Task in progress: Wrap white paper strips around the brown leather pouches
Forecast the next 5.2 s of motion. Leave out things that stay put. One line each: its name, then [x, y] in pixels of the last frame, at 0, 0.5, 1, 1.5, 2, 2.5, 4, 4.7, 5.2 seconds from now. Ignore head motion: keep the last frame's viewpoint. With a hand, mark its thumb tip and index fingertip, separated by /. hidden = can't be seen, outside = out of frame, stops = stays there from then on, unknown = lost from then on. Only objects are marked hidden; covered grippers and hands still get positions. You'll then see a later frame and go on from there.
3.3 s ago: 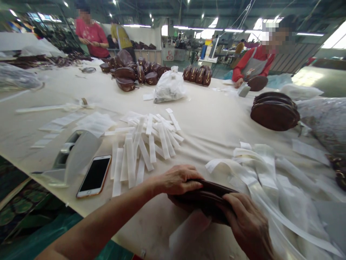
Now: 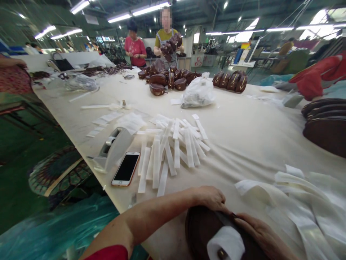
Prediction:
brown leather pouch: [222, 237] [218, 232] [223, 242] [218, 227] [212, 235] [211, 244] [245, 245] [255, 245] [254, 237]
short white paper strip: hidden [188, 147] [240, 187] [246, 215] [238, 222] [231, 228] [256, 237] stops
long translucent white paper strip: [259, 189] [259, 189] [259, 189] [259, 189] [259, 189] [259, 189] [259, 189] [267, 191] [270, 191]
left hand: [229, 212]/[219, 205] [191, 147]/[187, 145] [224, 191]/[225, 194] [228, 210]/[237, 212] [226, 225]/[231, 230] [226, 237]/[224, 230] [245, 237]/[254, 232] [253, 242]/[258, 226] [257, 244]/[258, 223]
right hand: [233, 218]/[232, 228] [234, 216]/[231, 224] [239, 225]/[236, 222] [254, 236]/[247, 228] [241, 238]/[237, 233] [236, 237]/[231, 240] outside/[275, 248] [292, 205]/[287, 200] [284, 188]/[290, 196]

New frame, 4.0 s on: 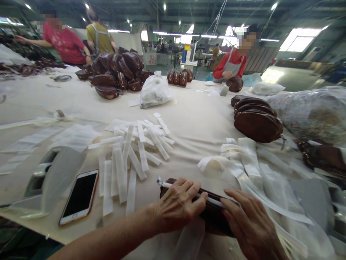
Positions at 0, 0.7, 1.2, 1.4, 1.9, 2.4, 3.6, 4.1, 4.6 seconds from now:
brown leather pouch: [203, 209] [208, 206] [206, 200] [207, 203] [211, 206] [211, 208] [208, 214] [201, 211] [202, 209]
short white paper strip: [208, 199] [209, 199] [208, 198] [208, 198] [207, 198] [207, 199] [215, 203] [201, 198] [164, 183]
long translucent white paper strip: [216, 161] [217, 162] [221, 161] [227, 158] [243, 169] [256, 166] [198, 192] [216, 205] [207, 207]
left hand: [201, 204]/[207, 197] [207, 204]/[209, 191] [209, 204]/[208, 189] [207, 202]/[208, 189] [202, 202]/[206, 191] [202, 201]/[208, 191] [203, 203]/[203, 197] [200, 199]/[201, 176] [197, 197]/[204, 180]
right hand: [226, 212]/[219, 200] [228, 166]/[226, 163] [226, 155]/[230, 159] [233, 157]/[236, 159] [253, 165]/[257, 165] [266, 163]/[270, 160] [224, 186]/[216, 186] [217, 209]/[208, 185] [214, 213]/[202, 184]

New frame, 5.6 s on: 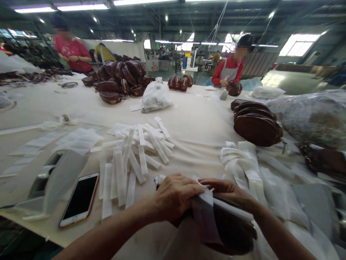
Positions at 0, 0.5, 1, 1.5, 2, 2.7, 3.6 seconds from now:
brown leather pouch: [214, 220] [206, 207] [198, 203] [198, 200] [198, 204] [199, 200] [198, 199]
long translucent white paper strip: [205, 213] [204, 179] [205, 184] [203, 186] [201, 188] [198, 191] [195, 194]
left hand: [197, 198]/[206, 192] [195, 176]/[196, 173] [198, 183]/[194, 179] [195, 181]/[194, 181] [194, 180]/[195, 180] [195, 190]/[193, 192] [197, 225]/[192, 213]
right hand: [211, 194]/[201, 185] [196, 246]/[193, 233] [211, 213]/[210, 196] [208, 218]/[196, 210] [198, 229]/[194, 208] [194, 229]/[192, 208] [203, 229]/[200, 207]

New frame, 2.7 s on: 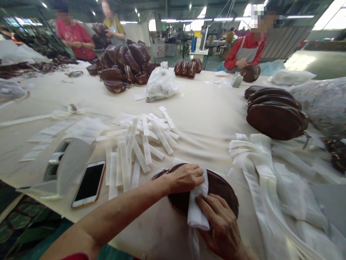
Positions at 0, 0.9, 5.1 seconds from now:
left hand: [199, 183]/[196, 185] [200, 218]/[195, 206] [190, 205]/[207, 202]
right hand: [196, 222]/[195, 201] [206, 223]/[204, 201] unknown

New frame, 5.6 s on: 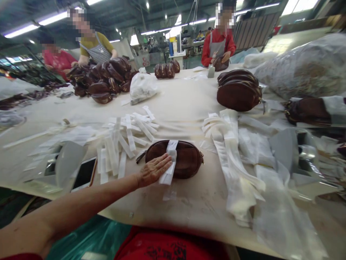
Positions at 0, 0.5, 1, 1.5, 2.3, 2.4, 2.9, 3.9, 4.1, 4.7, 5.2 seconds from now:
folded white paper strip: hidden [202, 198] [186, 175] [188, 178] [185, 177] stops
left hand: [163, 169]/[173, 163] [163, 166]/[172, 161] [164, 169]/[172, 160] [163, 170]/[171, 162] [160, 173]/[166, 170] [159, 173]/[166, 171] [161, 174]/[165, 174] [160, 173]/[166, 170] [160, 173]/[165, 171] [161, 179]/[163, 176] [162, 175]/[163, 175]

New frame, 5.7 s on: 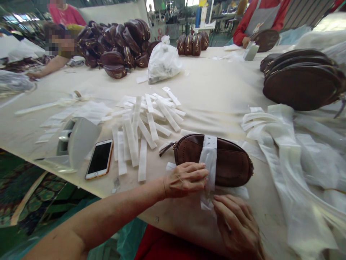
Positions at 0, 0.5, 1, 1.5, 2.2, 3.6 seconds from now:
left hand: [203, 185]/[206, 183] [203, 185]/[206, 183] [203, 185]/[205, 183] [202, 185]/[206, 182] [204, 184]/[204, 183] [196, 186]/[192, 189]
right hand: [221, 208]/[210, 198] [222, 212]/[211, 197] [225, 204]/[220, 196] [216, 209]/[203, 202] [216, 219]/[199, 212] [208, 166]/[205, 167]

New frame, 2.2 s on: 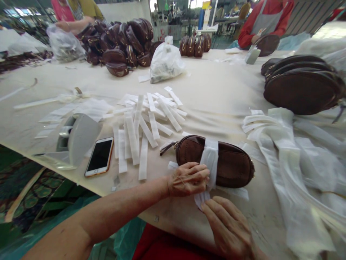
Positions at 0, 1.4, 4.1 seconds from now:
left hand: [206, 184]/[206, 183] [197, 186]/[193, 189] [198, 181]/[217, 182]
right hand: [218, 219]/[201, 212] [210, 166]/[207, 168] unknown

